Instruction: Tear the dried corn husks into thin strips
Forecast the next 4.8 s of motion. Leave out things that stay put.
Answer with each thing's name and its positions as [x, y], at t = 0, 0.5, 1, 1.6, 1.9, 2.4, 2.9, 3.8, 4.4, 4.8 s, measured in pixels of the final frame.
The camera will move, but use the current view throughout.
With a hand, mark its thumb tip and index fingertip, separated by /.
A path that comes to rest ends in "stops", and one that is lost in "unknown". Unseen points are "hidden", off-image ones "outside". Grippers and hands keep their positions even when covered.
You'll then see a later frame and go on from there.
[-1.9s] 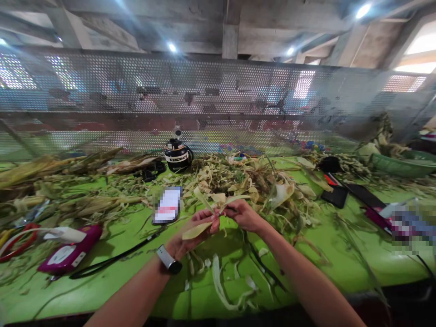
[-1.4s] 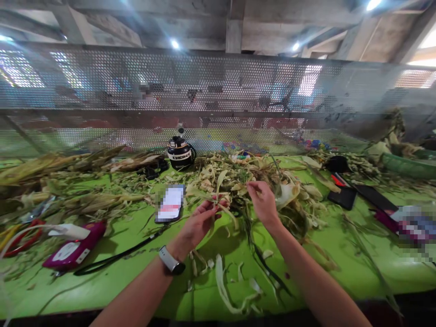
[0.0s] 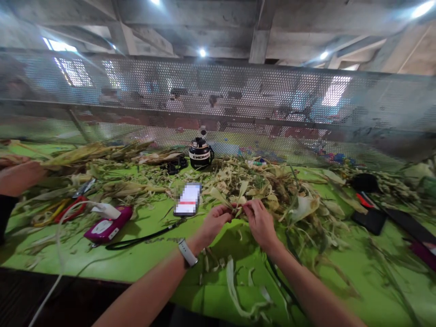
left hand: [237, 216]/[239, 209] [238, 210]/[234, 205] [236, 210]/[232, 210] [239, 219]/[240, 213] [239, 215]/[236, 209] [230, 205]/[227, 202] [231, 204]/[232, 203] [231, 205]/[229, 207] [237, 211]/[234, 210] [239, 215]/[231, 212]
right hand: [245, 206]/[242, 209] [243, 206]/[245, 202] [239, 214]/[236, 216] [244, 208]/[242, 212] [242, 207]/[242, 211] [234, 218]/[232, 220] [234, 219]/[234, 222] [250, 202]/[250, 197] [248, 206]/[244, 206] [248, 203]/[245, 206]

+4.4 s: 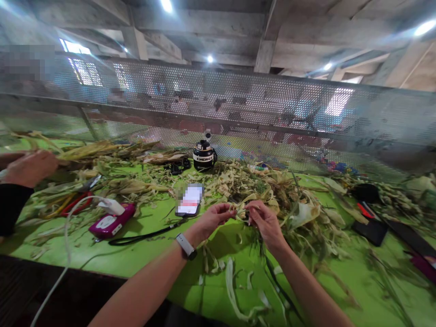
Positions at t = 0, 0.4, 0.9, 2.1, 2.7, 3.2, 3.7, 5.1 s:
left hand: [238, 214]/[235, 213] [240, 217]/[232, 214] [242, 219]/[231, 215] [242, 223]/[233, 218] [238, 221]/[233, 216] [238, 226]/[237, 222] unknown
right hand: [250, 209]/[246, 209] [250, 207]/[247, 210] [244, 214]/[239, 214] [243, 218]/[245, 224] [241, 218]/[245, 211] [240, 218]/[241, 221] [243, 212]/[244, 217] [250, 203]/[253, 216]

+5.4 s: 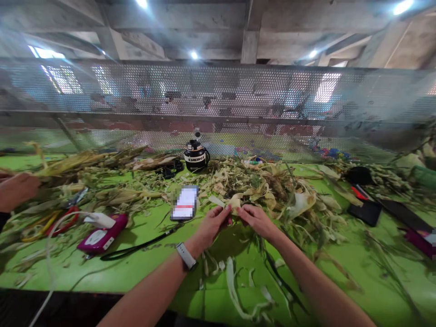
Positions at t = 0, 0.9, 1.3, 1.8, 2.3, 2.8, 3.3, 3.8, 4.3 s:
left hand: [233, 207]/[230, 215] [230, 204]/[230, 205] [233, 206]/[235, 206] [230, 206]/[231, 208] [239, 215]/[237, 225] [244, 222]/[240, 234] [238, 213]/[239, 223] [241, 219]/[241, 229] [229, 206]/[235, 205]
right hand: [238, 208]/[244, 220] [236, 213]/[237, 218] [225, 227]/[233, 233] [237, 217]/[239, 226] [240, 210]/[242, 218] [239, 206]/[236, 212] [245, 202]/[243, 222] [241, 206]/[246, 215] [241, 206]/[241, 215]

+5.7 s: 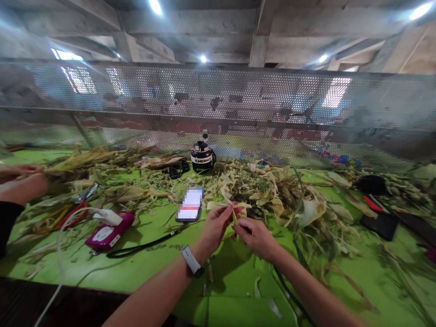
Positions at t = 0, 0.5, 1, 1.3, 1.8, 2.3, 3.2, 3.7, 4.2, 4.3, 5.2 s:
pale dried corn husk: [235, 208] [238, 208] [238, 208] [236, 209] [238, 211] [241, 212] [244, 215] [245, 216] [238, 209] [235, 206] [243, 209]
left hand: [235, 206]/[236, 205] [232, 206]/[237, 206] [239, 213]/[241, 215] [238, 210]/[235, 213] [238, 211]/[237, 213] [247, 226]/[248, 230] [246, 224]/[249, 235] [249, 229]/[247, 239] [233, 208]/[236, 205] [233, 209]/[234, 203] [240, 225]/[244, 220]
right hand: [234, 226]/[244, 237] [248, 213]/[247, 213] [243, 217]/[245, 225] [243, 219]/[245, 226] [243, 221]/[248, 230] [252, 208]/[251, 215] [251, 207]/[245, 217] [248, 208]/[255, 229] [253, 205]/[249, 217] [244, 215]/[240, 223] [248, 212]/[246, 216]

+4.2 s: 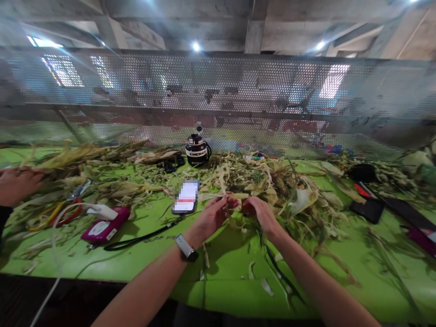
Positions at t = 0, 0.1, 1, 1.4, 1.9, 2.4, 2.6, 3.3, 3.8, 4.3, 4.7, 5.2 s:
left hand: [228, 199]/[231, 196] [228, 199]/[229, 194] [234, 214]/[238, 210] [239, 212]/[239, 206] [237, 208]/[231, 207] [229, 206]/[231, 203] [229, 209]/[233, 207] [230, 208]/[233, 198] [237, 206]/[238, 205] [234, 204]/[235, 205] [237, 206]/[234, 207] [232, 205]/[231, 208]
right hand: [248, 195]/[244, 207] [238, 205]/[235, 213] [242, 202]/[241, 206] [242, 203]/[242, 207] [239, 203]/[241, 203] [236, 211]/[233, 209] [237, 212]/[233, 209] [243, 203]/[240, 205] [240, 204]/[239, 206] [238, 206]/[237, 208] [237, 205]/[237, 206] [235, 210]/[235, 212]

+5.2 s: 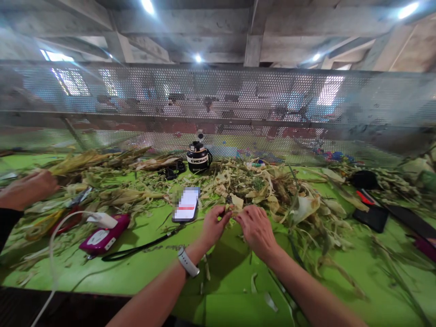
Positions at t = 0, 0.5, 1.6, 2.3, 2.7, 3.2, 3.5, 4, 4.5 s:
left hand: [233, 213]/[232, 216] [240, 219]/[239, 220] [241, 219]/[232, 217] [241, 221]/[233, 214] [239, 222]/[232, 216] [238, 220]/[230, 216] [239, 219]/[229, 214] [240, 222]/[238, 222] [243, 227]/[240, 219]
right hand: [236, 218]/[236, 220] [240, 211]/[243, 213] [241, 210]/[239, 208] [242, 214]/[240, 214] [243, 214]/[241, 210] [240, 219]/[236, 208] [242, 218]/[239, 208] [243, 219]/[242, 209] [242, 213]/[243, 218]

